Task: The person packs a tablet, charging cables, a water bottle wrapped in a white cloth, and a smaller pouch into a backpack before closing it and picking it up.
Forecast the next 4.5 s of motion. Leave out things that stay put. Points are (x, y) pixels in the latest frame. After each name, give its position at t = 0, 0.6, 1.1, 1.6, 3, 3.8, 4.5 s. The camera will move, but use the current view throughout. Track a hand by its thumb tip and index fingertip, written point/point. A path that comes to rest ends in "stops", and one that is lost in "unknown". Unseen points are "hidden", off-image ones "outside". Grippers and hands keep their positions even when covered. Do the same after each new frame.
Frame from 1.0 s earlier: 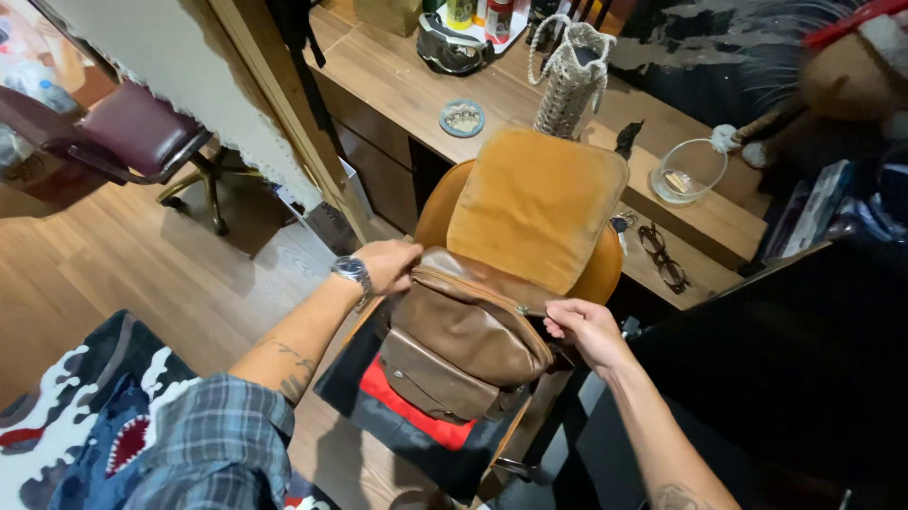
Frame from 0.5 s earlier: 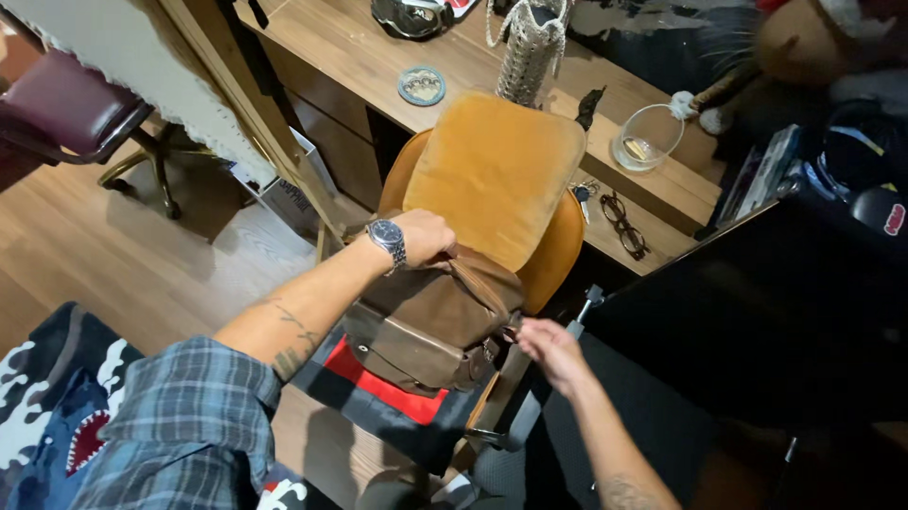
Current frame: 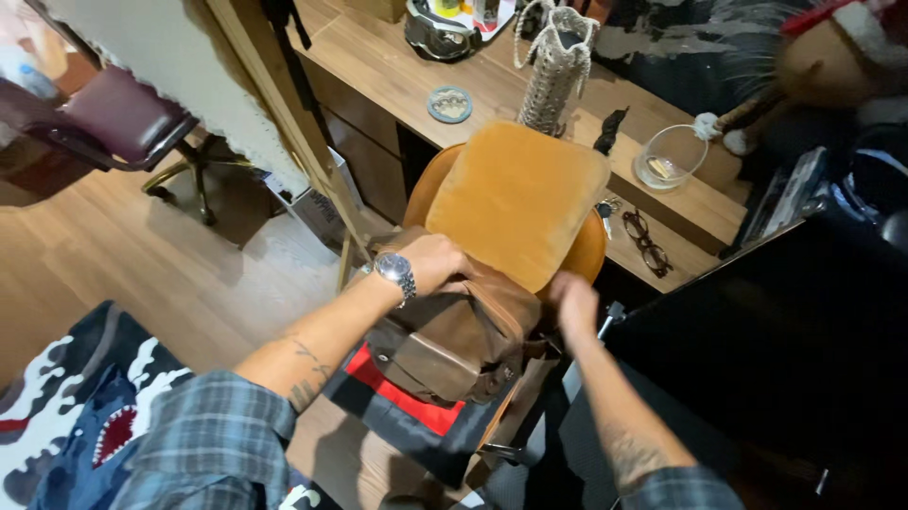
brown leather backpack: (451, 326) (440, 309) (451, 308) (466, 282) (474, 281) stops
black sunglasses: (610, 129) (610, 129) (610, 129) (610, 129) (593, 139) (601, 135) (601, 135)
brown-framed eyeglasses: (645, 242) (645, 242) (645, 242) (645, 242) hidden (646, 230) (584, 241)
left hand: (468, 292)/(464, 282) (314, 236)/(344, 272) (400, 262)/(393, 247) (410, 241)/(407, 227) (552, 146)/(539, 145) (621, 221)/(615, 208) (528, 177)/(531, 189)
right hand: (550, 291)/(543, 287) (485, 386)/(448, 360) (499, 311)/(522, 298) (528, 271)/(530, 268) (610, 159)/(611, 134) (639, 251)/(651, 254) (568, 264)/(574, 251)

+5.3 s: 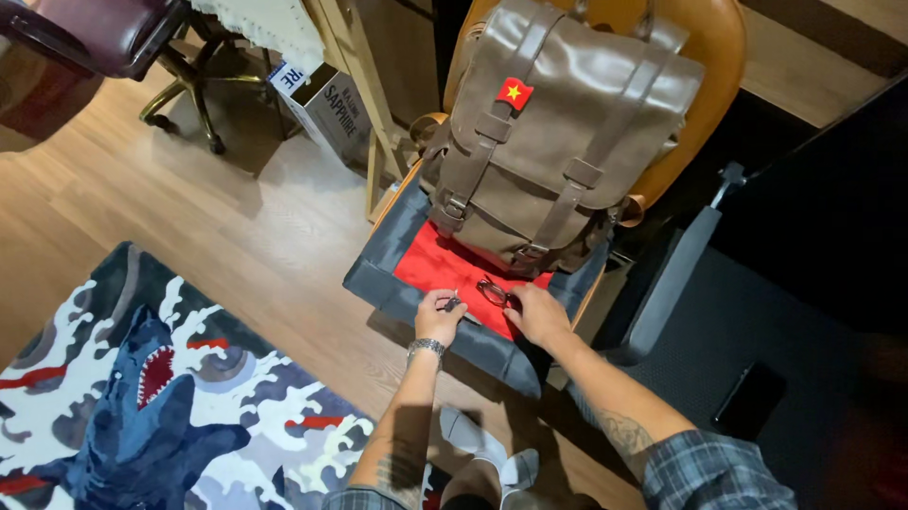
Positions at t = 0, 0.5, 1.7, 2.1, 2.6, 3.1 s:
black smartphone: (749, 401) (757, 389) (448, 305) (386, 258) (386, 271) (383, 314)
left hand: (465, 304)/(453, 294) (441, 272)/(440, 265) (386, 281)/(409, 288) (362, 256)/(385, 268) (384, 298)/(379, 295) (234, 483)/(231, 469)
right hand: (505, 312)/(508, 293) (751, 368)/(779, 368) (454, 358)/(484, 299) (373, 304)/(423, 282) (392, 316)/(418, 292) (264, 383)/(289, 354)

